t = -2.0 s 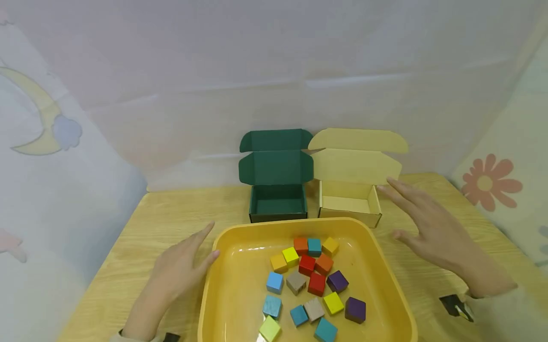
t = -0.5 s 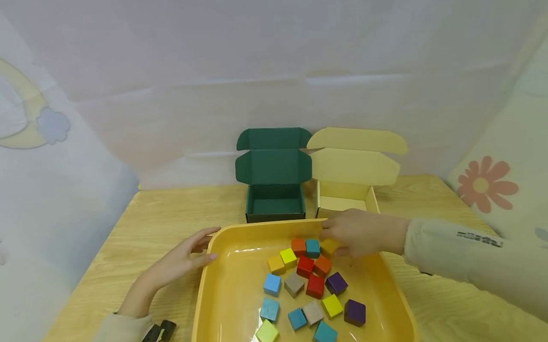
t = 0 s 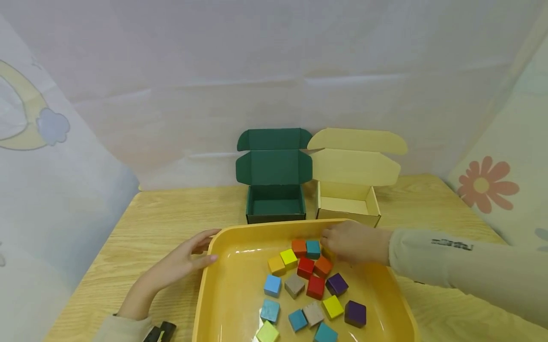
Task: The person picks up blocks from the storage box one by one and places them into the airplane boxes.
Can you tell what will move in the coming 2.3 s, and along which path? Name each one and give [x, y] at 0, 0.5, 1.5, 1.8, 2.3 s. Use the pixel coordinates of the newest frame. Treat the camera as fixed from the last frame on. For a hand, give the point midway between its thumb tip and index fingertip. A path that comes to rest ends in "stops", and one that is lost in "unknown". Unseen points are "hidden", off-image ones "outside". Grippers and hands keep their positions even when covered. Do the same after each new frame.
amber yellow wooden cube: [325, 247] [326, 247] [336, 208] [335, 195] [330, 190]
right hand: [340, 254] [344, 259] [343, 213] [341, 199] [336, 193]

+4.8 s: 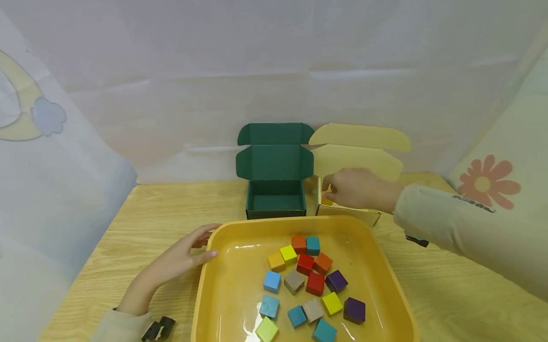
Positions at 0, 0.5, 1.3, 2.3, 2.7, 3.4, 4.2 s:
teal wooden cube: [313, 245] [313, 245] [312, 246] [312, 245] [321, 234] [341, 204] [345, 190]
right hand: [331, 197] [325, 226] [321, 251] [321, 249] [331, 238] [346, 205] [353, 190]

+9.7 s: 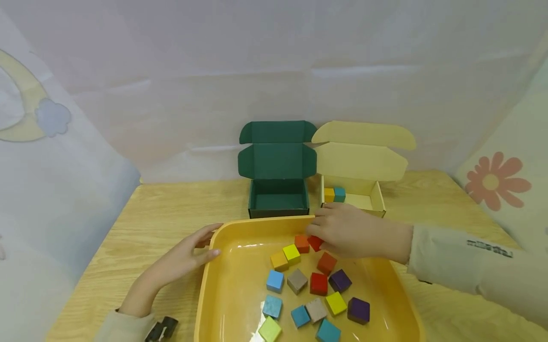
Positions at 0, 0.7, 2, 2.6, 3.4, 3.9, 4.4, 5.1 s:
red wooden cube: [315, 242] [336, 200] [352, 193] stops
right hand: [322, 244] [341, 207] [360, 196] [358, 196] [356, 199] [355, 188] [343, 193] [308, 223]

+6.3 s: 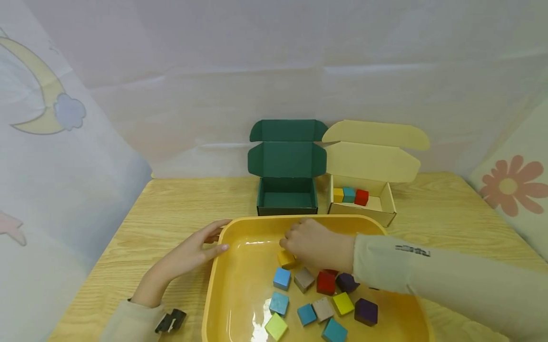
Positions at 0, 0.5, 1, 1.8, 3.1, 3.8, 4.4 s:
bright yellow wooden cube: hidden hidden hidden [318, 245] [369, 198] [376, 197] [374, 199]
right hand: [299, 252] [305, 255] [307, 253] [332, 240] [373, 202] [383, 199] [383, 200]

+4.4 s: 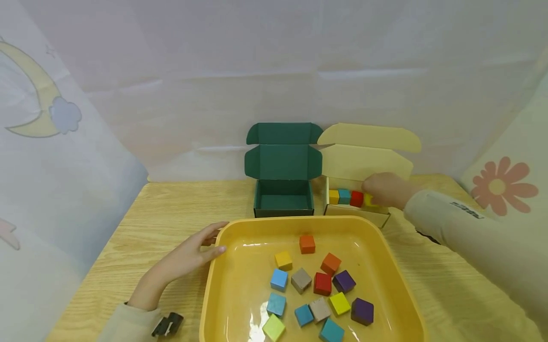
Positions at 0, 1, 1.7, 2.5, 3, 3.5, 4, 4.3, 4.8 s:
right hand: [378, 201] [374, 198] [366, 190] [340, 213] [321, 233] [305, 256] [300, 280] stops

